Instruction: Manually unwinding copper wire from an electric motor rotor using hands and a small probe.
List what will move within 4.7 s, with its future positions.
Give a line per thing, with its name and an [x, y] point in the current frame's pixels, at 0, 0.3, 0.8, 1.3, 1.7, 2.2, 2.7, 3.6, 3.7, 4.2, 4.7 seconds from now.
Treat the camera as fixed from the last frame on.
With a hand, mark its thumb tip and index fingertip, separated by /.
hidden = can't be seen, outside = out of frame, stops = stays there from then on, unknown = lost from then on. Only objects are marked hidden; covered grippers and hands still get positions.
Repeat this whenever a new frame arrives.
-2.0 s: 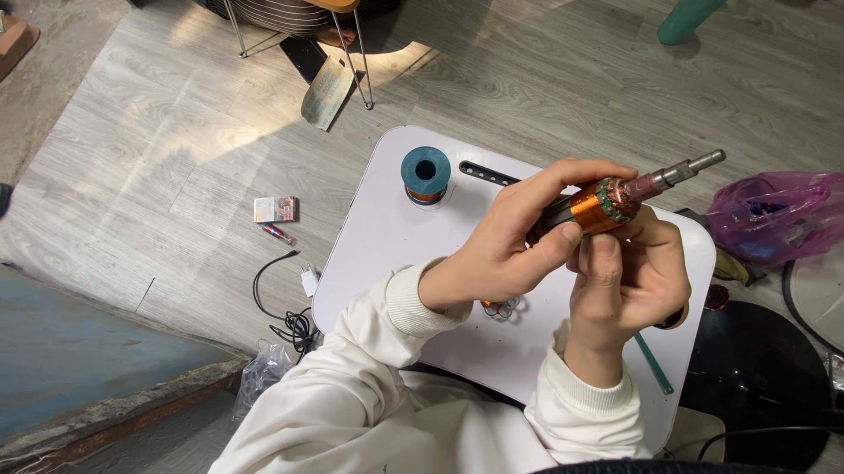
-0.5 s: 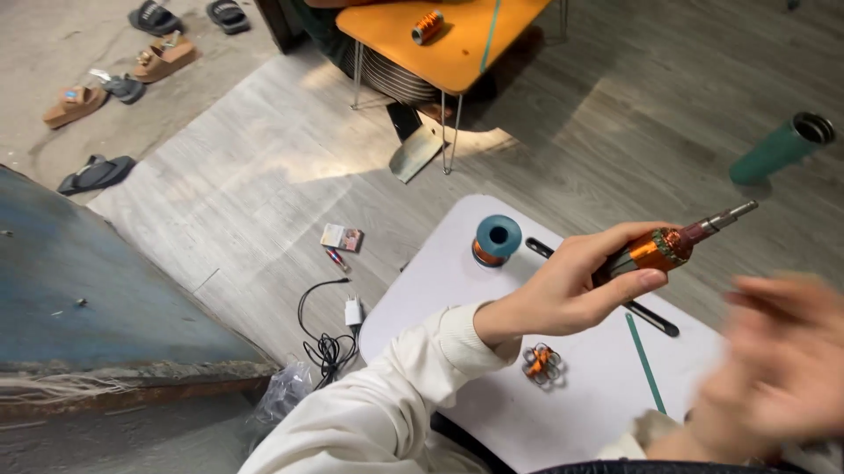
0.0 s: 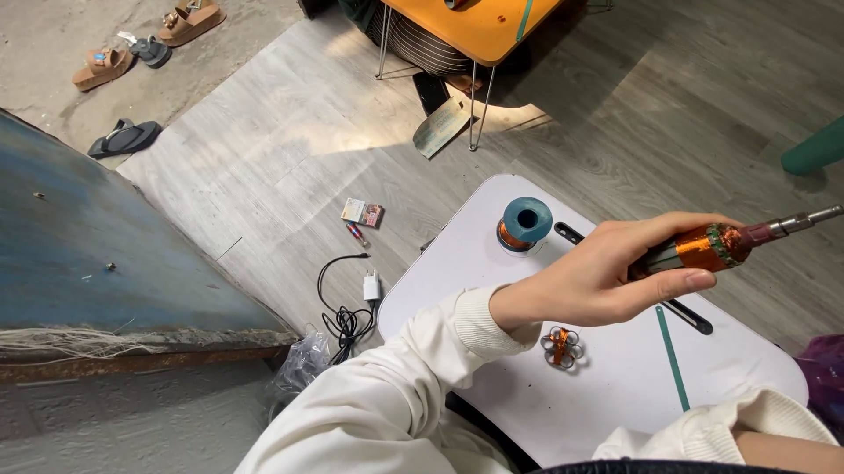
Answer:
motor rotor with copper windings: [709, 248] [703, 246] [701, 255] [729, 275] [718, 284] [736, 294] [717, 297] [711, 298] [714, 300] [734, 302] [736, 307]
left hand: [703, 278]/[736, 227] [696, 277]/[731, 227] [697, 286]/[727, 231] [744, 307]/[772, 247] [722, 305]/[755, 272] [709, 274]/[758, 272] [694, 315]/[760, 275] [695, 326]/[762, 290] [697, 323]/[757, 289] [713, 303]/[773, 280] [720, 313]/[769, 284]

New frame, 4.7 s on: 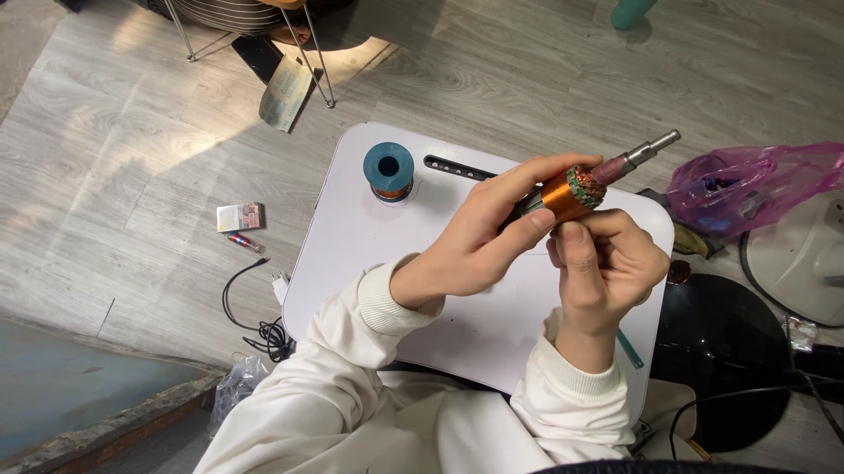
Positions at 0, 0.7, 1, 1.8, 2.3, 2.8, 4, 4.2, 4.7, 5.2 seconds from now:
left hand: [552, 209]/[588, 162] [542, 224]/[581, 173] [547, 221]/[589, 168] [544, 223]/[577, 173] [552, 222]/[578, 176] [546, 222]/[578, 179] [551, 225]/[592, 165] [552, 219]/[589, 157] [535, 224]/[585, 171] [536, 229]/[582, 176]

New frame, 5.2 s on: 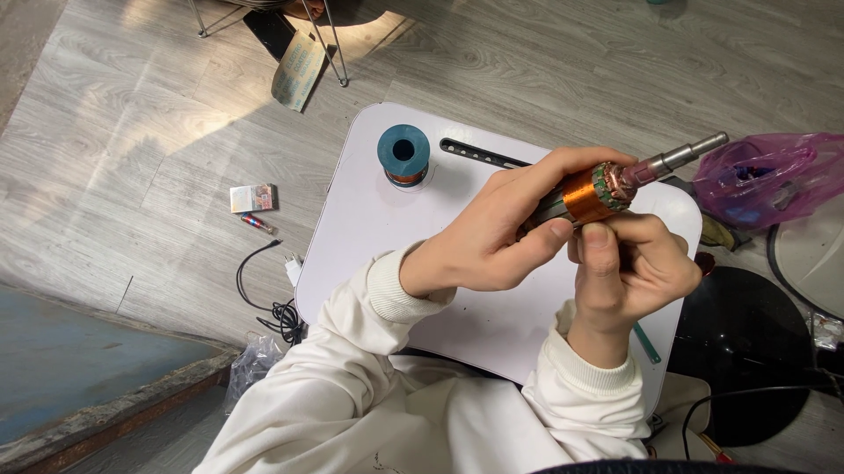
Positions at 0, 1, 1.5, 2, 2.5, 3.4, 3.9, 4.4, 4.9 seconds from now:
motor rotor with copper windings: [593, 194] [587, 198] [724, 247] [770, 244] [634, 180] [629, 176] [624, 180] stops
left hand: [566, 220]/[619, 162] [575, 228]/[614, 173] [722, 266]/[771, 235] [766, 269]/[822, 223] [616, 198]/[675, 130] [608, 189]/[656, 127] [598, 205]/[665, 135] [598, 215]/[664, 147] [602, 213]/[658, 142]
right hand: [600, 223]/[592, 234] [590, 226]/[583, 239] [716, 266]/[693, 289] [754, 257]/[724, 296] [625, 202]/[603, 227] [619, 199]/[600, 222] [615, 205]/[598, 226] [610, 209]/[600, 230] [619, 206]/[606, 228]

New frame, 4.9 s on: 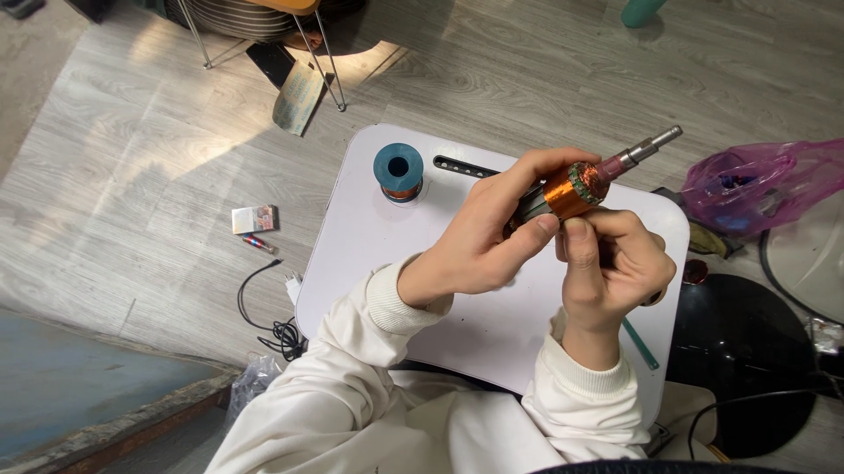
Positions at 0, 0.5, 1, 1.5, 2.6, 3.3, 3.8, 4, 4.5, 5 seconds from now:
motor rotor with copper windings: [574, 191] [570, 193] [567, 194] [563, 198] [561, 196] [561, 200] [573, 193] [565, 196] [562, 199] [558, 204]
left hand: [551, 216]/[592, 155] [553, 215]/[593, 161] [552, 215]/[586, 163] [545, 220]/[589, 169] [553, 221]/[584, 166] [551, 224]/[582, 174] [555, 216]/[591, 152] [544, 216]/[589, 158] [543, 227]/[582, 164] [536, 227]/[576, 167]
right hand: [572, 211]/[564, 231] [573, 219]/[569, 238] [574, 220]/[568, 237] [570, 224]/[568, 241] [567, 223]/[565, 240] [567, 226]/[566, 242] [575, 218]/[573, 237] [570, 222]/[571, 241] [573, 225]/[572, 242] [574, 230]/[568, 237]

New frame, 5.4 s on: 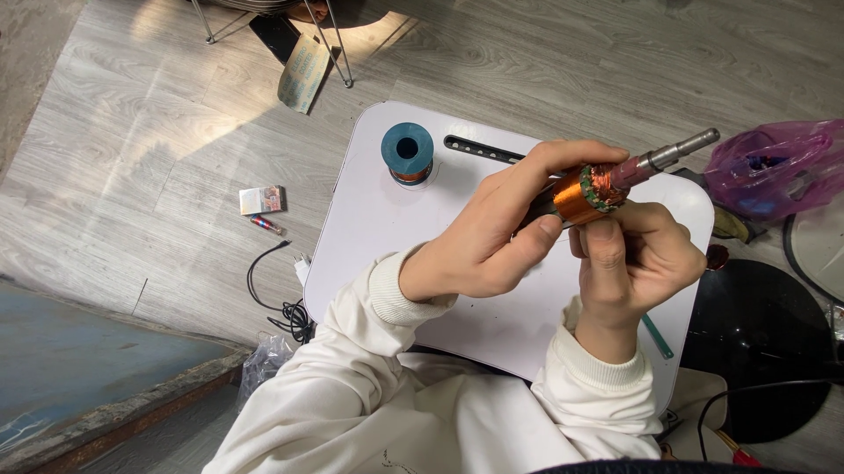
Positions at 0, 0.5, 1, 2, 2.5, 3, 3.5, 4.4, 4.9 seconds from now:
motor rotor with copper windings: [587, 194] [589, 193] [603, 186] [594, 187] [584, 193] [580, 195] [595, 186] [589, 190] [584, 191]
left hand: [559, 214]/[611, 153] [578, 232]/[619, 158] [578, 212]/[629, 132] [574, 219]/[615, 139] [560, 216]/[612, 153] [561, 224]/[611, 159] [574, 213]/[622, 142] [573, 219]/[617, 157] [572, 220]/[608, 155]

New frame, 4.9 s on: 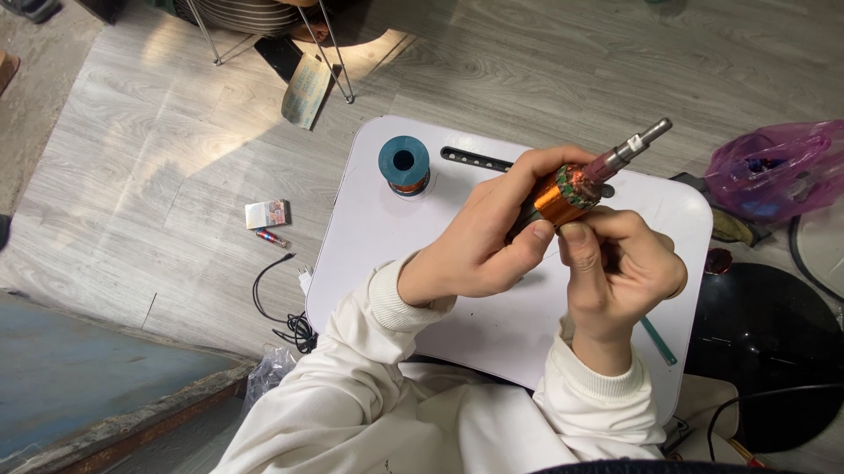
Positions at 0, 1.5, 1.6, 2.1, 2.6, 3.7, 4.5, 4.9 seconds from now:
motor rotor with copper windings: [566, 195] [564, 193] [570, 189] [582, 188] [579, 193] [570, 194] stops
left hand: [549, 223]/[586, 160] [555, 217]/[587, 165] [556, 210]/[598, 159] [552, 188]/[603, 150] [555, 216]/[606, 155] [550, 215]/[594, 160] [547, 222]/[588, 168] [554, 215]/[591, 165]

